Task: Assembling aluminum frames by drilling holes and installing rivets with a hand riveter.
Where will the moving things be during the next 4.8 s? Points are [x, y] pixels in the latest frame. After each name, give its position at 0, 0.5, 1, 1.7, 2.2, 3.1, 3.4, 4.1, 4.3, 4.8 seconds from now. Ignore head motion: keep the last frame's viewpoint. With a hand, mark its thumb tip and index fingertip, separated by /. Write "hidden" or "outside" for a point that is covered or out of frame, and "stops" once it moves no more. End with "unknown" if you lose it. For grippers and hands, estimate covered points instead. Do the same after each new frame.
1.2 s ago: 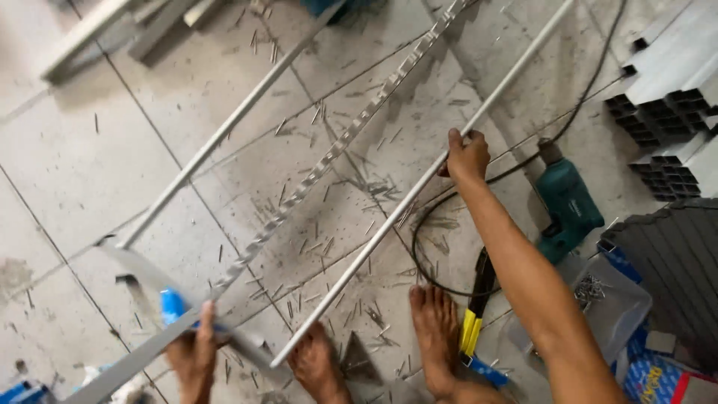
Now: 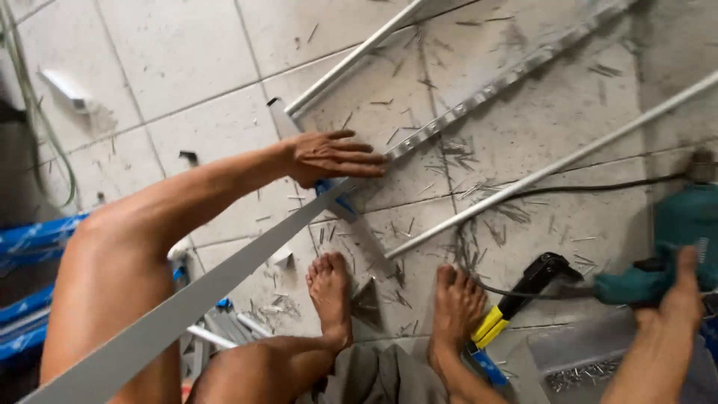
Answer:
teal electric drill: [682, 236] [573, 242] [416, 252] [377, 232] [376, 226] [377, 227] [375, 225] [365, 214] [364, 200] [571, 231]
aluminum rack frame: [449, 117] [446, 123] [436, 130] [429, 131] [431, 124] [433, 127] [433, 127] [433, 125] [439, 124] [418, 96]
left hand: [331, 172]/[378, 166] [344, 169]/[398, 165] [350, 175]/[401, 170] [351, 186]/[403, 171] [354, 176]/[405, 170] [373, 178]/[404, 169] [377, 176]/[403, 169] [369, 173]/[403, 165] [372, 169]/[406, 165] [309, 152]/[361, 142]
right hand: [686, 248]/[672, 248] [452, 263]/[466, 269] [468, 303]/[457, 253] [436, 294]/[416, 229] [428, 313]/[410, 237] [432, 325]/[415, 246] [432, 326]/[413, 245] [424, 305]/[400, 237] [421, 301]/[404, 229] [564, 297]/[590, 269]

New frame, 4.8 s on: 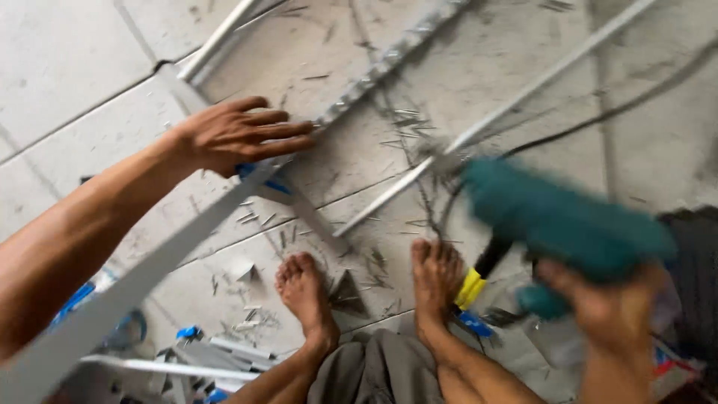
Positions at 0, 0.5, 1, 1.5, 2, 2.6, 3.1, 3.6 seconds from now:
teal electric drill: [561, 224] [677, 190] [664, 204] stops
black hand riveter with yellow grips: [485, 267] [485, 267] [533, 301] outside outside [344, 360] [320, 401] [321, 282]
aluminum rack frame: [365, 85] [348, 84] stops
left hand: [251, 159]/[309, 139] [191, 200]/[189, 169] [376, 263]/[370, 235] [499, 381]/[481, 326] [399, 306]/[392, 279] [348, 293]/[336, 290] [356, 304]/[345, 270] [317, 231]/[295, 206]
right hand: [550, 272]/[571, 239] [606, 180]/[594, 167] [475, 196]/[514, 180] [653, 302]/[650, 270] [575, 241]/[578, 237] [345, 316]/[350, 323] [368, 367]/[362, 223] [350, 221]/[361, 195]

